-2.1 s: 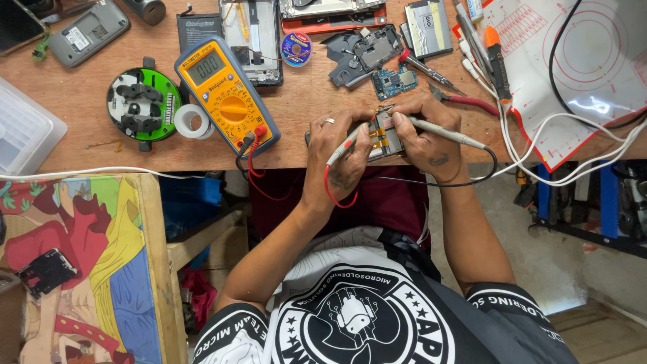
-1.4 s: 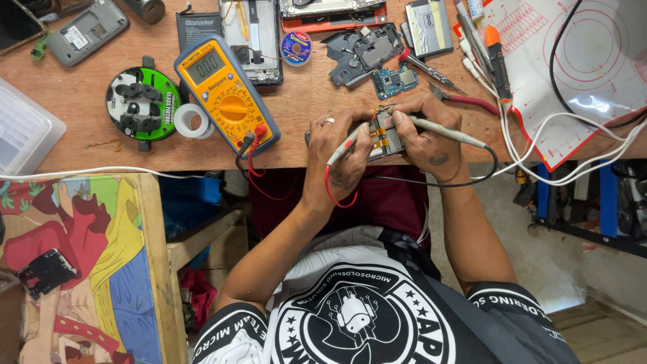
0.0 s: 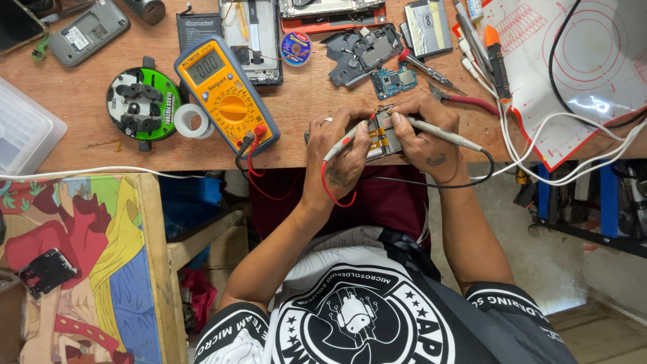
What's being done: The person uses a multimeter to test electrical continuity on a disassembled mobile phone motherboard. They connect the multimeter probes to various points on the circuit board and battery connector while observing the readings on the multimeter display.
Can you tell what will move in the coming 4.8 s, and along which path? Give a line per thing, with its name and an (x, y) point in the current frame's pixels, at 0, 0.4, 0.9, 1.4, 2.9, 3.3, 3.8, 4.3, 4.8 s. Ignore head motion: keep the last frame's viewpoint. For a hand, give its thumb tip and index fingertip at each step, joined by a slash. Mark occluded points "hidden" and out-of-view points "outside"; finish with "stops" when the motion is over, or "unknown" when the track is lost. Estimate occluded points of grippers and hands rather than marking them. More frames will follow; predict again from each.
opened smartphone with orange flex cables: (376, 139) (376, 139) (376, 139) (378, 139) (377, 139) (355, 139) (328, 139) stops
red-tipped multimeter probe: (343, 144) (344, 144) (344, 142) (342, 142) (342, 155) (350, 195) (324, 173) (320, 198) (336, 176)
black-tipped multimeter probe: (441, 132) (441, 132) (441, 132) (441, 132) (441, 131) (445, 128) (391, 137) (352, 203) (373, 199)
left hand: (366, 127)/(369, 117) (366, 128)/(369, 117) (367, 129)/(368, 117) (367, 127)/(371, 116) (363, 131)/(367, 115) (366, 176)/(368, 157) (335, 156)/(327, 133) (332, 195)/(319, 162) (334, 191)/(312, 139)
right hand: (396, 113)/(399, 110) (397, 113)/(399, 111) (397, 113)/(399, 108) (398, 112)/(399, 110) (397, 111)/(398, 109) (398, 108)/(396, 102) (360, 120)/(354, 91) (329, 215)/(307, 186) (325, 184)/(326, 178)

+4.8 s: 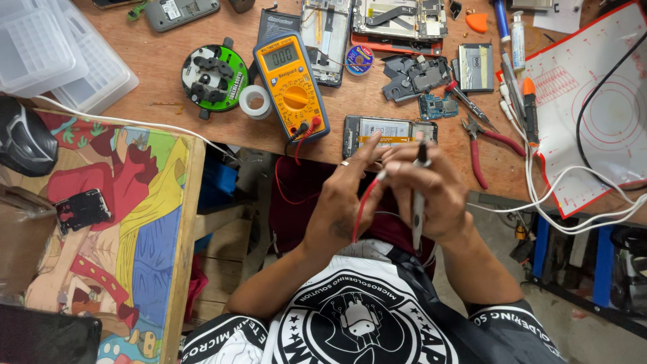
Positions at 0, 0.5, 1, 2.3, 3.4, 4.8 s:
opened smartphone with orange flex cables: (390, 133) (390, 133) (390, 133) (391, 143) (399, 147) (382, 165)
red-tipped multimeter probe: (389, 170) (392, 130) (121, 85) (164, 89) (197, 62) (197, 62)
black-tipped multimeter probe: (420, 197) (383, 151) (178, 98) (176, 55) (154, 99) (154, 99)
left hand: (387, 182)/(375, 133) (383, 227)/(381, 226) (44, 126)/(92, 109) (128, 143)/(76, 125) (393, 174)/(394, 123) (383, 165)/(380, 151)
right hand: (384, 171)/(394, 162) (395, 113)/(394, 87) (371, 182)/(389, 134) (410, 171)/(427, 149) (420, 166)/(431, 148) (456, 121)/(463, 105)

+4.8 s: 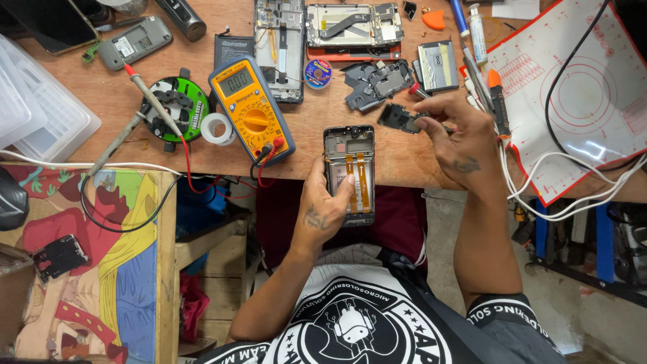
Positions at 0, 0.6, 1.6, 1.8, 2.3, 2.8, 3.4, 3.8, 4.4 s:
blue phone motherboard: (401, 119) (354, 144) (358, 145) (358, 146) (354, 145) (353, 147) (354, 150) (354, 147) (352, 140)
left hand: (353, 175)/(349, 160) (365, 183)/(351, 162) (355, 171)/(352, 167) (351, 166)/(353, 166) (353, 162)/(354, 159) (353, 158)/(354, 154) (356, 161)/(353, 154) (349, 160)/(358, 156) (357, 160)/(358, 151)
right hand: (418, 122)/(422, 105) (375, 143)/(372, 130) (378, 138)/(373, 129) (374, 137)/(374, 127) (379, 158)/(373, 132) (369, 160)/(367, 134) (369, 164)/(369, 138) (372, 162)/(368, 137) (374, 178)/(374, 145)

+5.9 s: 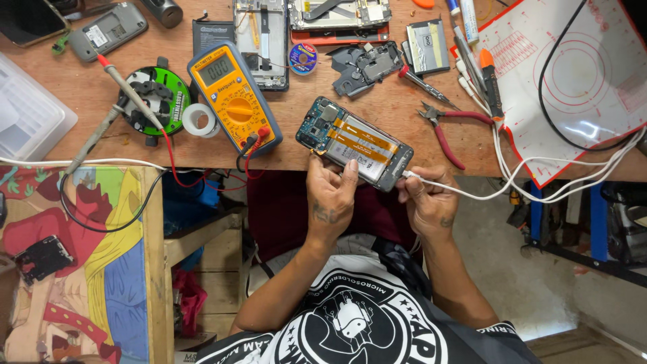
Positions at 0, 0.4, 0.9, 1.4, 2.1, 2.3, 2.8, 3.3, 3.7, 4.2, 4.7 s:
black-tipped multimeter probe: (94, 139) (94, 139) (94, 139) (94, 139) (94, 139) (94, 139) (94, 139) (94, 139) (94, 139) (94, 139) (78, 158)
blue phone motherboard: (318, 122) (316, 125) (318, 129) (315, 124) (318, 123) (308, 127) (313, 132) (320, 136) (327, 132) (323, 133) (327, 128)
white charging cable: (455, 190) (461, 189) (461, 189) (465, 186) (473, 184) (465, 176) (519, 203) stops
left hand: (355, 161)/(341, 146) (359, 163)/(345, 154) (352, 158)/(346, 143) (355, 162)/(343, 148) (360, 162)/(344, 148) (353, 160)/(341, 150) (356, 167)/(340, 147) (349, 171)/(356, 168) (308, 198)/(322, 193) (77, 226)/(78, 216) (161, 101)/(106, 91)
right hand: (411, 179)/(415, 171) (415, 176)/(421, 169) (409, 176)/(420, 169) (410, 176)/(420, 170) (413, 172)/(416, 166) (402, 185)/(394, 176) (371, 191)/(381, 130) (377, 180)/(375, 124) (381, 174)/(381, 118) (378, 168)/(390, 120) (345, 206)/(344, 180)

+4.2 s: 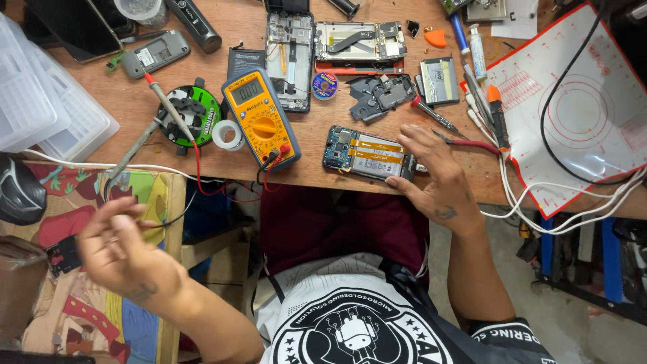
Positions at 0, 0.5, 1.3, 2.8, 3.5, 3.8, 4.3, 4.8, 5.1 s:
red-tipped multimeter probe: (170, 107) (171, 101) hidden (368, 187) (479, 201) (446, 186) (404, 175) (397, 180) (396, 183)
black-tipped multimeter probe: (134, 148) (125, 158) hidden (351, 198) (299, 205) (303, 199) (309, 193) stops
left hand: (120, 213)/(121, 205) (199, 114)/(155, 103) (259, 187)/(252, 180) (359, 211)/(360, 192) (329, 189)/(325, 177) (329, 179)/(324, 171) (336, 173)/(333, 164) stops
right hand: (388, 181)/(400, 137) (356, 212)/(356, 186) (376, 226)/(375, 193) (372, 236)/(368, 210) (462, 233)/(479, 210) (462, 196)/(441, 165) (378, 163)/(376, 152) (374, 167)/(377, 164) (372, 167)/(376, 166)

